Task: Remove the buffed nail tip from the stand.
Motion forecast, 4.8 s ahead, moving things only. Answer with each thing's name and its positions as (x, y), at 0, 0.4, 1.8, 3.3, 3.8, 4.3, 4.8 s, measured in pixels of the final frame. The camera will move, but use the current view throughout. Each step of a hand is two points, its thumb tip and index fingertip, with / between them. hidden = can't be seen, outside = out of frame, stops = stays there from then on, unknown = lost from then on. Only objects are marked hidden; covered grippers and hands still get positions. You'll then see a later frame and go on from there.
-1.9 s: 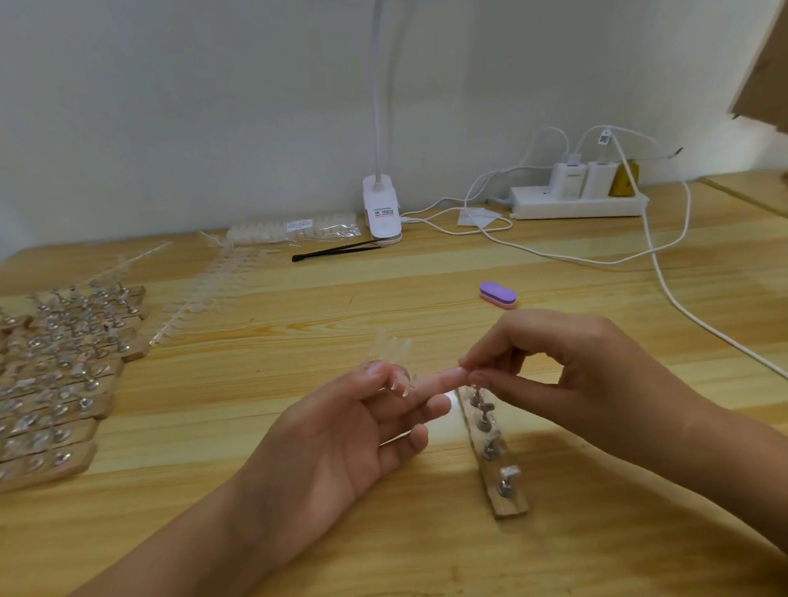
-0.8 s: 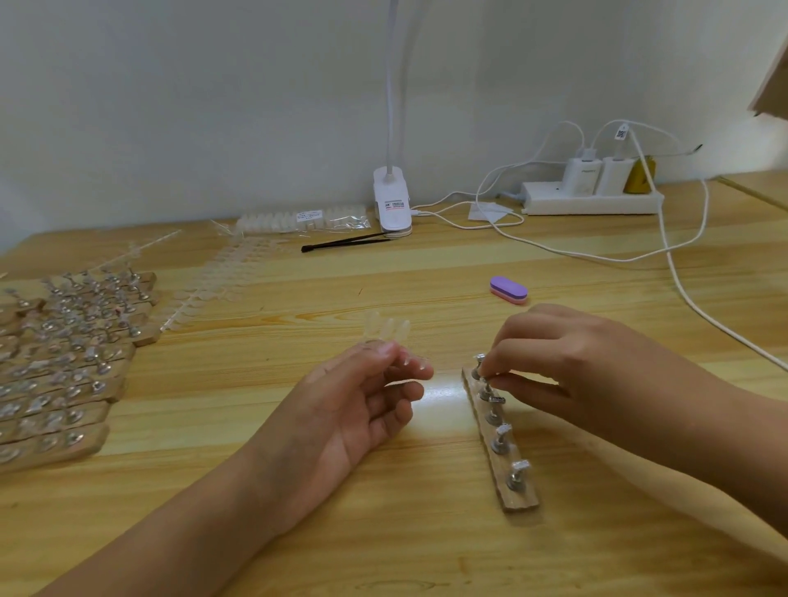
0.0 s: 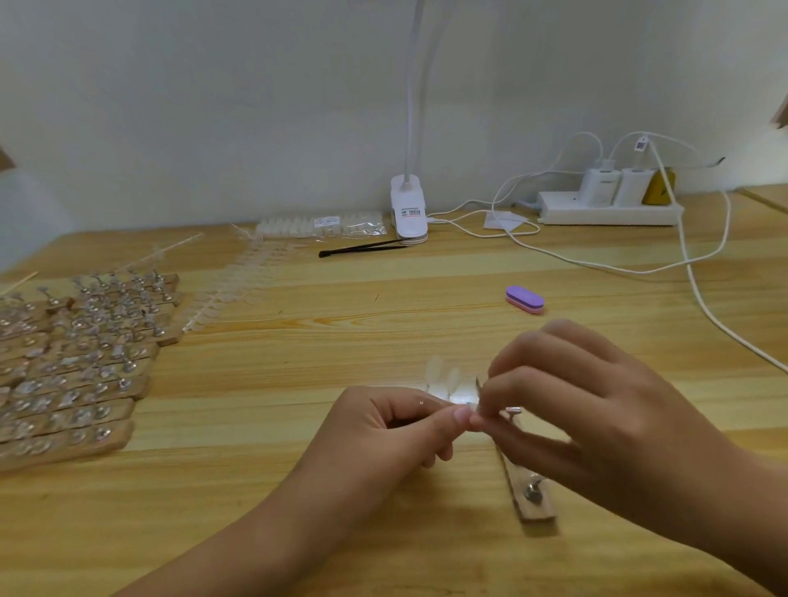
clear plastic nail tip strip: (446, 389) (454, 418) (449, 404) (423, 392) (446, 390) (442, 388) (415, 372)
clear nail tip: hidden hidden hidden (499, 364) (489, 390) (495, 378) (530, 423)
left hand: (477, 413)/(475, 450) (489, 430)/(509, 426) (462, 410)/(487, 428) (413, 385)/(464, 414) (433, 370)/(482, 389) (427, 363)/(475, 385) (403, 358)/(444, 380)
right hand: (476, 403)/(490, 405) (501, 408)/(471, 388) (513, 427)/(513, 416) (522, 381)/(513, 383) (488, 406)/(474, 371) (500, 387)/(487, 375) (545, 437)/(523, 422)

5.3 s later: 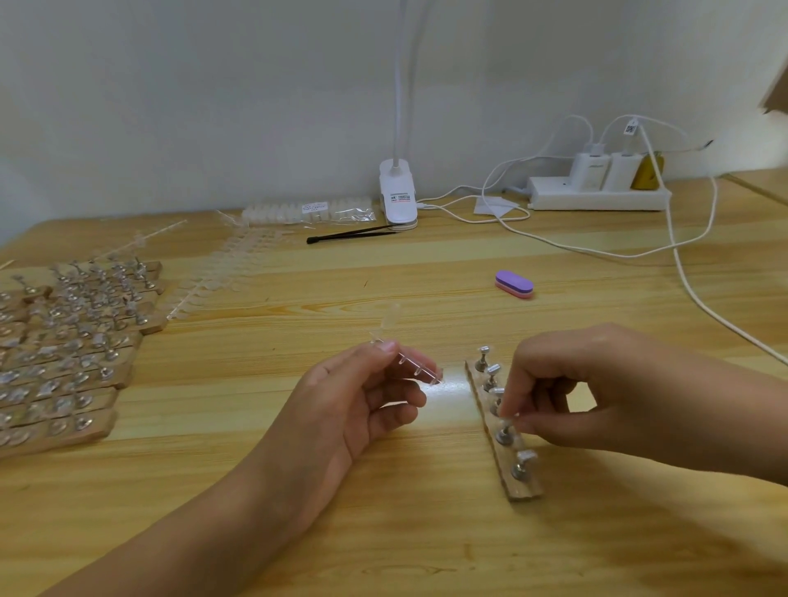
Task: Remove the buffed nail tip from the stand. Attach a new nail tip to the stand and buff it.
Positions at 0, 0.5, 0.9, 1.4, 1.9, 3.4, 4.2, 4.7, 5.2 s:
pink and purple nail buffer: (513, 283) (513, 283) (513, 283) (513, 283) (513, 283) (513, 283) (513, 283) (519, 270) (489, 304)
cardboard nail stand strip: (500, 431) (500, 431) (500, 431) (500, 431) (500, 431) (500, 431) (500, 431) (529, 479) (520, 436)
clear plastic nail tip strip: (406, 357) (445, 384) (459, 443) (389, 370) (339, 318) stops
metal peg with nail tip: (483, 359) (483, 359) (483, 359) (483, 359) (483, 359) (483, 359) (483, 359) (473, 403) (468, 372)
clear nail tip: (508, 422) (568, 492) stops
large clear nail tip: hidden hidden hidden (505, 298) (452, 384) (525, 454) (613, 494) stops
left hand: (396, 344)/(432, 371) (452, 397)/(481, 423) (461, 435)/(449, 472) (357, 338)/(309, 282) (448, 389)/(444, 401) (465, 433)/(483, 435) (476, 364)/(478, 347) (480, 414)/(483, 403) (475, 386)/(468, 380)
right hand: (514, 431)/(507, 427) (515, 364)/(474, 345) (461, 404)/(490, 420) (529, 323)/(521, 327) (466, 397)/(470, 397) (534, 471)/(525, 458) (534, 266)/(527, 247) (523, 265)/(496, 249) (508, 306)/(477, 264)

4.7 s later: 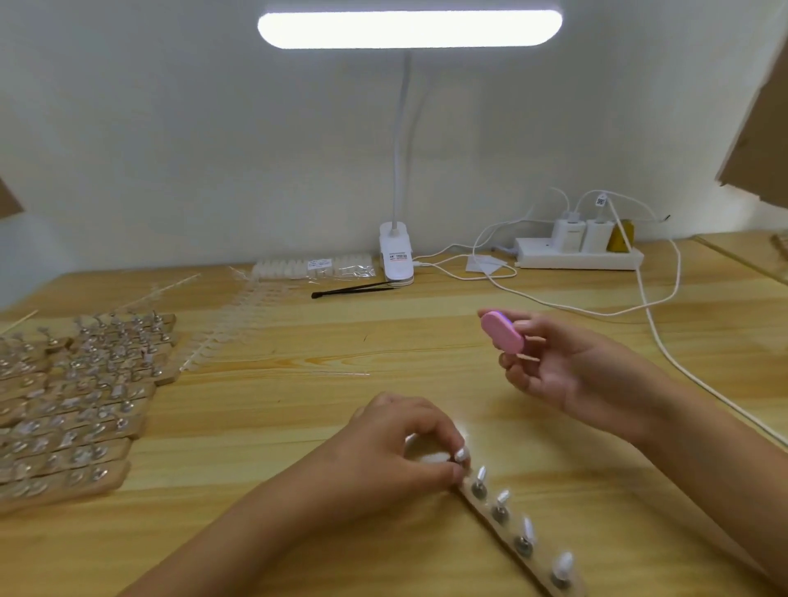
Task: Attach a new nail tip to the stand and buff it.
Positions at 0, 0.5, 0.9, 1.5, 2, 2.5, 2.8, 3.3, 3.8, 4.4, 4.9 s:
pink and purple nail buffer: (502, 332) (474, 365) (462, 394) (476, 377) (459, 396) (464, 390) (456, 395) (462, 382) (456, 399) (454, 404) (463, 405)
cardboard nail stand strip: (511, 532) (503, 494) (515, 505) (516, 556) stops
metal peg with nail tip: (461, 458) (455, 430) (454, 452) (444, 395) (437, 394) (439, 395) (439, 396) (440, 395) (441, 397) (440, 395) (446, 400)
left hand: (469, 468)/(472, 458) (463, 441)/(457, 436) (461, 456)/(455, 461) (456, 409)/(449, 407) (444, 402)/(444, 399) (443, 407)/(444, 401) (442, 410)/(444, 403) (447, 405)/(442, 401) (447, 408)/(443, 405) (448, 405)/(440, 401) (448, 411)/(444, 408)
right hand: (504, 329)/(481, 313) (489, 369)/(463, 329) (472, 396)/(448, 371) (485, 385)/(473, 355) (466, 407)/(452, 378) (469, 401)/(458, 369) (457, 407)/(455, 371) (471, 395)/(460, 360) (463, 404)/(454, 370) (462, 408)/(447, 377) (473, 402)/(449, 386)

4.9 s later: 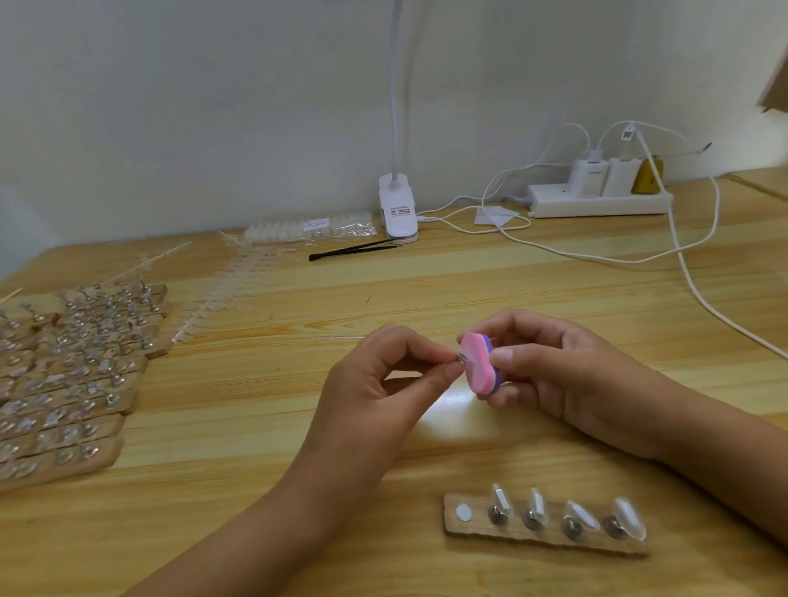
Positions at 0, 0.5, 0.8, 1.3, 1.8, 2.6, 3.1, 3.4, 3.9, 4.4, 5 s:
pink and purple nail buffer: (480, 363) (489, 365) (490, 367) (494, 375) (483, 367) (488, 369) (495, 383) (492, 364) (483, 355) (485, 350) (493, 383)
metal peg with nail tip: (462, 358) (471, 366) (467, 364) (470, 366) (460, 357) (467, 363) (469, 364) (468, 364) (461, 354) (461, 365) (472, 373)
right hand: (492, 359)/(463, 344) (494, 362)/(473, 346) (495, 360)/(472, 346) (495, 358)/(465, 338) (499, 358)/(473, 338) (495, 362)/(477, 343) (507, 367)/(477, 357) (505, 352)/(483, 342) (496, 346)/(479, 332) (500, 346)/(480, 328) (495, 370)/(487, 357)

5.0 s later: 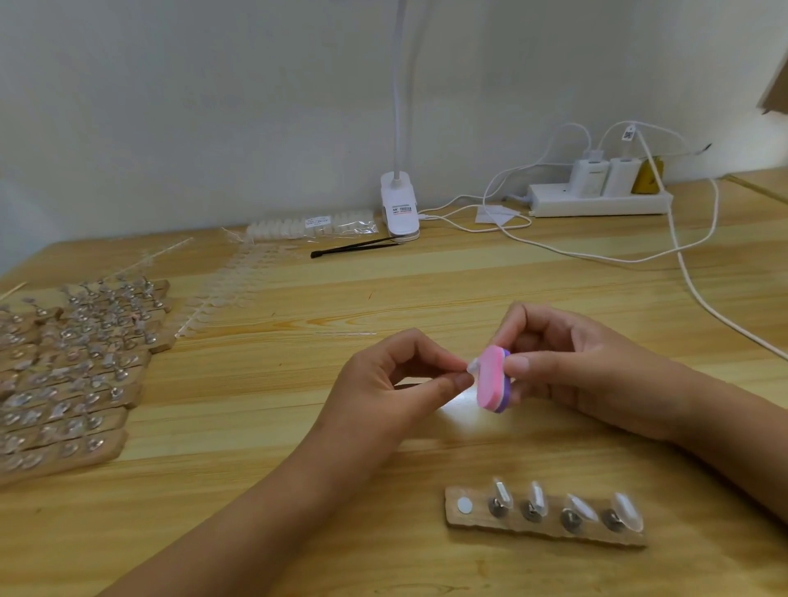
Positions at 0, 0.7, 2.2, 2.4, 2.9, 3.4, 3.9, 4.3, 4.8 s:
pink and purple nail buffer: (494, 378) (498, 368) (486, 372) (490, 348) (490, 368) (491, 375) (493, 392) (491, 369) (489, 360)
metal peg with nail tip: (473, 368) (473, 365) (468, 362) (467, 360) (467, 361) (465, 349) (470, 364) (474, 371) (471, 394)
left hand: (470, 380)/(463, 377) (467, 377)/(468, 373) (470, 372)/(464, 368) (468, 369)/(462, 369) (470, 372)/(474, 364) (464, 363)/(462, 352) (471, 373)/(468, 370) (467, 381)/(472, 377) (478, 409)/(478, 387)
right hand: (497, 365)/(488, 352) (508, 355)/(490, 345) (499, 359)/(484, 347) (504, 342)/(493, 331) (502, 354)/(489, 346) (495, 363)/(481, 351) (495, 373)/(482, 361) (504, 357)/(490, 347) (503, 346)/(467, 327)

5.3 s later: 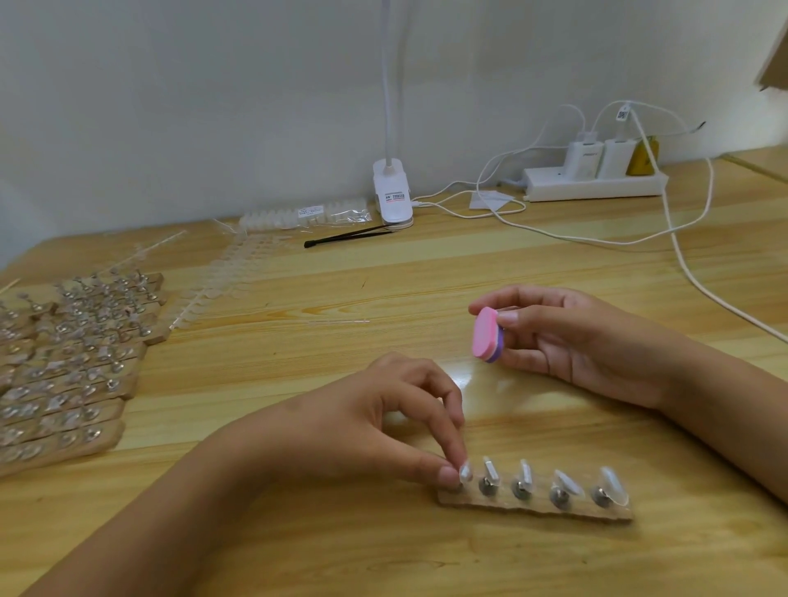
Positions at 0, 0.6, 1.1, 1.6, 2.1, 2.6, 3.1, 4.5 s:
pink and purple nail buffer: (488, 335) (489, 332) (495, 315) (510, 296) (501, 307) (562, 348) (562, 368) (481, 341)
cardboard nail stand strip: (534, 496) (540, 475) (534, 466) (544, 457) (560, 467) (559, 443) (552, 443) (552, 443)
metal peg with nail tip: (463, 476) (471, 416) stops
metal peg with nail tip: (489, 480) (498, 432) (500, 433) (501, 428) (499, 460) (502, 428) (478, 382) (461, 347)
left hand: (468, 485)/(478, 475) (496, 441)/(494, 416) (511, 441)/(502, 422) (513, 437)/(496, 419) (506, 441)/(487, 437) (498, 412)/(487, 407) (494, 389)/(482, 373) (469, 344)/(458, 359)
right hand: (501, 320)/(467, 309) (501, 317)/(467, 308) (507, 311)/(476, 296) (522, 290)/(487, 278) (510, 294)/(479, 285) (563, 335)/(517, 331) (562, 358)/(524, 350) (482, 326)/(467, 319)

